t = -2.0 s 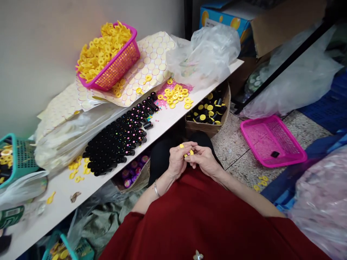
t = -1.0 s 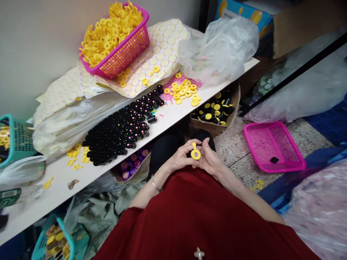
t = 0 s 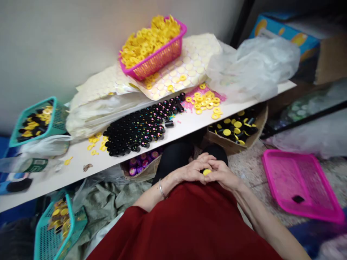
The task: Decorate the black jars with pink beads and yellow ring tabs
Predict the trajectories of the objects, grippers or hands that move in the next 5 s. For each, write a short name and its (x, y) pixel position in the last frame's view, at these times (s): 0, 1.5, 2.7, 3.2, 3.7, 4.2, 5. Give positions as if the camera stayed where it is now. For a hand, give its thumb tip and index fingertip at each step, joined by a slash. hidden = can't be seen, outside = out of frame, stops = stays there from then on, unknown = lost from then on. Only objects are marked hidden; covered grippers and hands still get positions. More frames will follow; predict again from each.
black jar with yellow ring tab: (206, 172) (215, 150) hidden hidden hidden hidden hidden
black jar: (169, 124) (169, 124) (168, 121) (169, 121) (177, 132) (178, 131) (174, 129)
left hand: (210, 184)/(211, 177) (211, 168)/(214, 149) (170, 124)/(171, 123) (172, 123)/(171, 118) (181, 134)/(177, 129) (181, 134)/(178, 130) (177, 131)/(175, 127)
right hand: (204, 178)/(201, 169) (209, 148)/(209, 143) (185, 117)/(183, 117) (178, 123)/(179, 122) (184, 119)/(182, 118) (184, 117)/(182, 119) (172, 118)/(172, 119)

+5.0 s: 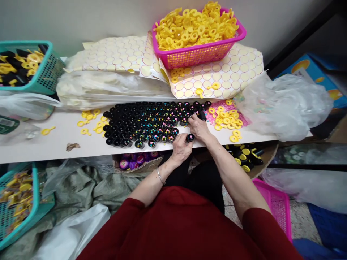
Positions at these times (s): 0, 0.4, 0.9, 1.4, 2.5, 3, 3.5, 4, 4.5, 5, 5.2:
black jar: (202, 116) (202, 116) (202, 116) (202, 117) hidden (212, 125) stops
left hand: (191, 140)/(191, 136) (190, 138)/(191, 127) (191, 136)/(192, 130) (191, 136)/(191, 130) (189, 137)/(190, 134) (188, 139)/(189, 135) (189, 138)/(189, 130) stops
right hand: (189, 123)/(187, 124) (191, 125)/(189, 126) (191, 128)/(191, 130) (203, 123)/(206, 118) (198, 122)/(194, 125) (185, 125)/(186, 127) (190, 124)/(187, 125) (194, 124)/(189, 124) (195, 133)/(187, 133) (194, 132)/(190, 130) (196, 125)/(193, 125)

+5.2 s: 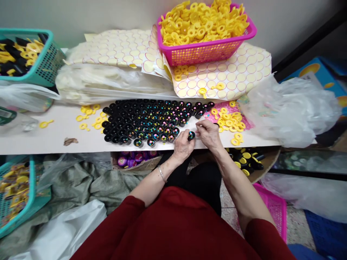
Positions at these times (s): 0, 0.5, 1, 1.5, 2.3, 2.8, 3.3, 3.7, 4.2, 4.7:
right hand: (198, 126)/(195, 126) (193, 136)/(189, 137) (194, 137)/(191, 138) (200, 125)/(196, 126) (201, 130)/(202, 130) (205, 134)/(203, 135) (201, 135)/(200, 137) (196, 136)/(193, 140) (194, 137)/(190, 140) (219, 138)/(218, 137)

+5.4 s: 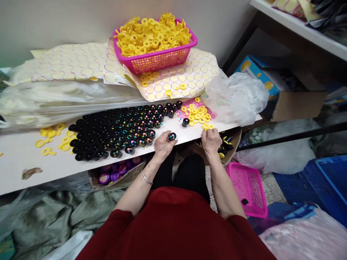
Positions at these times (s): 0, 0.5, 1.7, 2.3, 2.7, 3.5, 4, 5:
black jar: (171, 136) (171, 137) (173, 140) (170, 140) (173, 139) (173, 140) (174, 138) (202, 175)
yellow ring tab: (205, 127) (207, 127) (177, 148) (174, 136) (175, 136) (173, 137) (175, 136) (209, 175)
left hand: (175, 139)/(172, 132) (175, 141)/(171, 131) (177, 144)/(176, 150) (168, 133)/(171, 138) unknown
right hand: (205, 130)/(205, 133) (206, 128)/(208, 129) (175, 151)/(172, 143) (172, 137)/(171, 136) (172, 137)/(170, 135) (172, 129)/(172, 134) (178, 130)/(174, 134) (200, 181)/(197, 164)

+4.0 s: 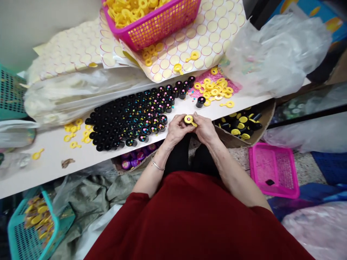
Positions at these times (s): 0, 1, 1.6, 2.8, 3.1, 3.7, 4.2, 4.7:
black jar: (188, 121) (224, 160) (224, 163) (223, 161) (223, 155) hidden hidden hidden
black jar: (201, 102) (201, 102) (201, 102) (201, 102) (201, 102) (198, 101) (201, 109) (197, 113)
yellow ring tab: (189, 119) (227, 158) (229, 163) (228, 161) (228, 155) hidden hidden hidden
yellow ring tab: (229, 105) (229, 105) (229, 105) (229, 105) (229, 105) (229, 105) (227, 104) (205, 108)
left hand: (195, 123)/(190, 117) (227, 165)/(225, 163) (230, 168)/(233, 164) (232, 167)/(230, 158) (227, 160)/(230, 153) (204, 105)/(198, 97) (204, 111)/(201, 106) (203, 115)/(200, 111)
right hand: (191, 112)/(187, 117) (222, 165)/(217, 148) (224, 169)/(220, 153) (224, 165)/(216, 152) (227, 153)/(219, 144) (240, 121)/(245, 117) (227, 105)/(227, 100) (205, 110)/(205, 105)

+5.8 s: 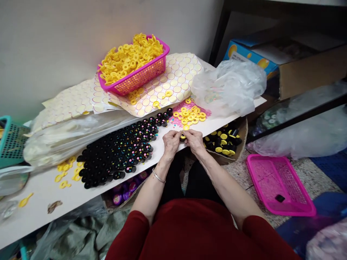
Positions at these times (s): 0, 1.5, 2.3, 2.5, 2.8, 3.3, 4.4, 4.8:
black jar: (183, 139) (182, 145) (181, 147) (181, 146) (180, 149) (193, 177) (198, 222) (199, 210)
yellow ring tab: (183, 136) (183, 141) (182, 142) (182, 142) (183, 144) (203, 170) (207, 216) (207, 205)
right hand: (182, 129)/(181, 134) (182, 132)/(183, 138) (179, 134)/(182, 139) (178, 135)/(183, 140) (179, 137)/(181, 140) (200, 166)/(199, 164) (202, 219)/(196, 205) (206, 207)/(199, 191)

